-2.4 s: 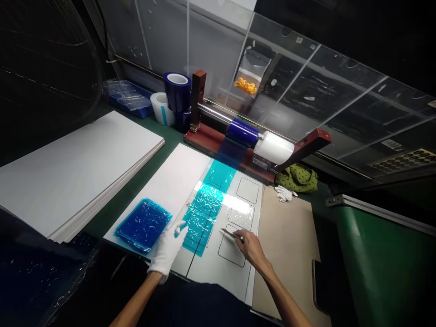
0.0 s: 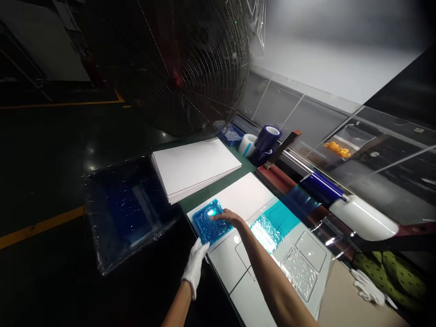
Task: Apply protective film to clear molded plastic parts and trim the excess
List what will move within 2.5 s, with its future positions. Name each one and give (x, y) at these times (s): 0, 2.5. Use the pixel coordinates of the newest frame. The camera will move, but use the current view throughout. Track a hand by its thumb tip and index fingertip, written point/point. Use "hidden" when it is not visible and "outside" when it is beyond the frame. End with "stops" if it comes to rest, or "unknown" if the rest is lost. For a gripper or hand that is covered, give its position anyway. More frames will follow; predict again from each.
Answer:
stack of blue filmed parts: (212, 224) (256, 291)
right hand: (212, 216)/(219, 214) (275, 326)/(278, 300)

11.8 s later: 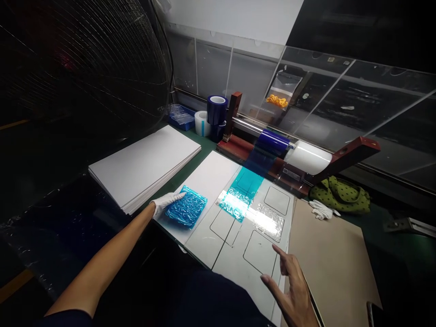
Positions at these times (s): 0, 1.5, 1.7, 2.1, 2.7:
slim craft knife: (314, 306) (307, 280) (307, 285) (299, 255) (306, 259)
left hand: (185, 193)/(188, 195) (182, 201)/(167, 190) (227, 217)/(217, 201) (270, 243)/(278, 220) (263, 224)/(275, 225)
right hand: (265, 270)/(274, 244) (303, 284)/(307, 279) (310, 292)/(308, 292) (302, 261)/(297, 260) (309, 268)/(303, 265)

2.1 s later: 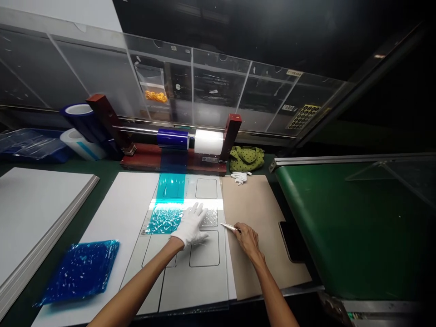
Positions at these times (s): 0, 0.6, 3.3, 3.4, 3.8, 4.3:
slim craft knife: (231, 228) (236, 228) (264, 265) stops
clear protective film strip: (206, 217) (206, 219) (196, 273) stops
left hand: (207, 235)/(208, 209) (198, 222)/(209, 214) unknown

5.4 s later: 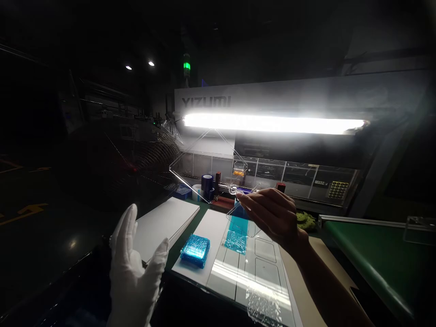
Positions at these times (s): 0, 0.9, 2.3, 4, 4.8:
slim craft knife: (326, 290) (326, 290) (326, 290) (319, 286) (281, 317)
clear molded plastic part: (194, 170) (213, 292) (231, 289) (261, 264) (268, 312)
clear molded plastic part: (262, 202) (277, 324) (271, 305) (293, 257) (293, 257)
left hand: (165, 237)/(134, 207) (212, 326)/(221, 237) (219, 302)/(228, 263) (274, 288)/(253, 264) outside/(261, 275)
right hand: (245, 204)/(235, 199) (244, 290)/(243, 294) outside/(256, 249) (321, 282)/(322, 287) outside

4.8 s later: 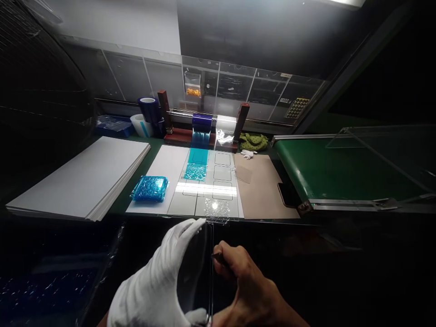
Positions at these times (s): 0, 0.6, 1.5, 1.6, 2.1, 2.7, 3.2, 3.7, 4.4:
slim craft knife: (219, 257) (203, 297) (263, 202) (263, 202) (261, 197) stops
clear molded plastic part: (201, 272) (195, 292) (190, 239) (197, 236) (219, 222) (222, 194) (218, 195) stops
clear molded plastic part: (245, 174) (245, 174) (245, 174) (245, 174) (245, 174) (245, 174) (245, 174) (242, 170) (214, 227)
left hand: (200, 310)/(203, 223) outside/(195, 250) (182, 224)/(206, 228) (185, 218)/(215, 228) (209, 197)/(233, 203) (193, 213)/(214, 219) (200, 212)/(213, 215) (209, 215)/(211, 210) (216, 233)/(208, 199)
right hand: outside/(206, 271) outside/(197, 301) (260, 202)/(254, 198) (253, 199)/(251, 192) (220, 233)/(220, 193) (220, 196)/(218, 177) (228, 179)/(232, 167) (242, 163)/(239, 166) (234, 196)/(225, 201)

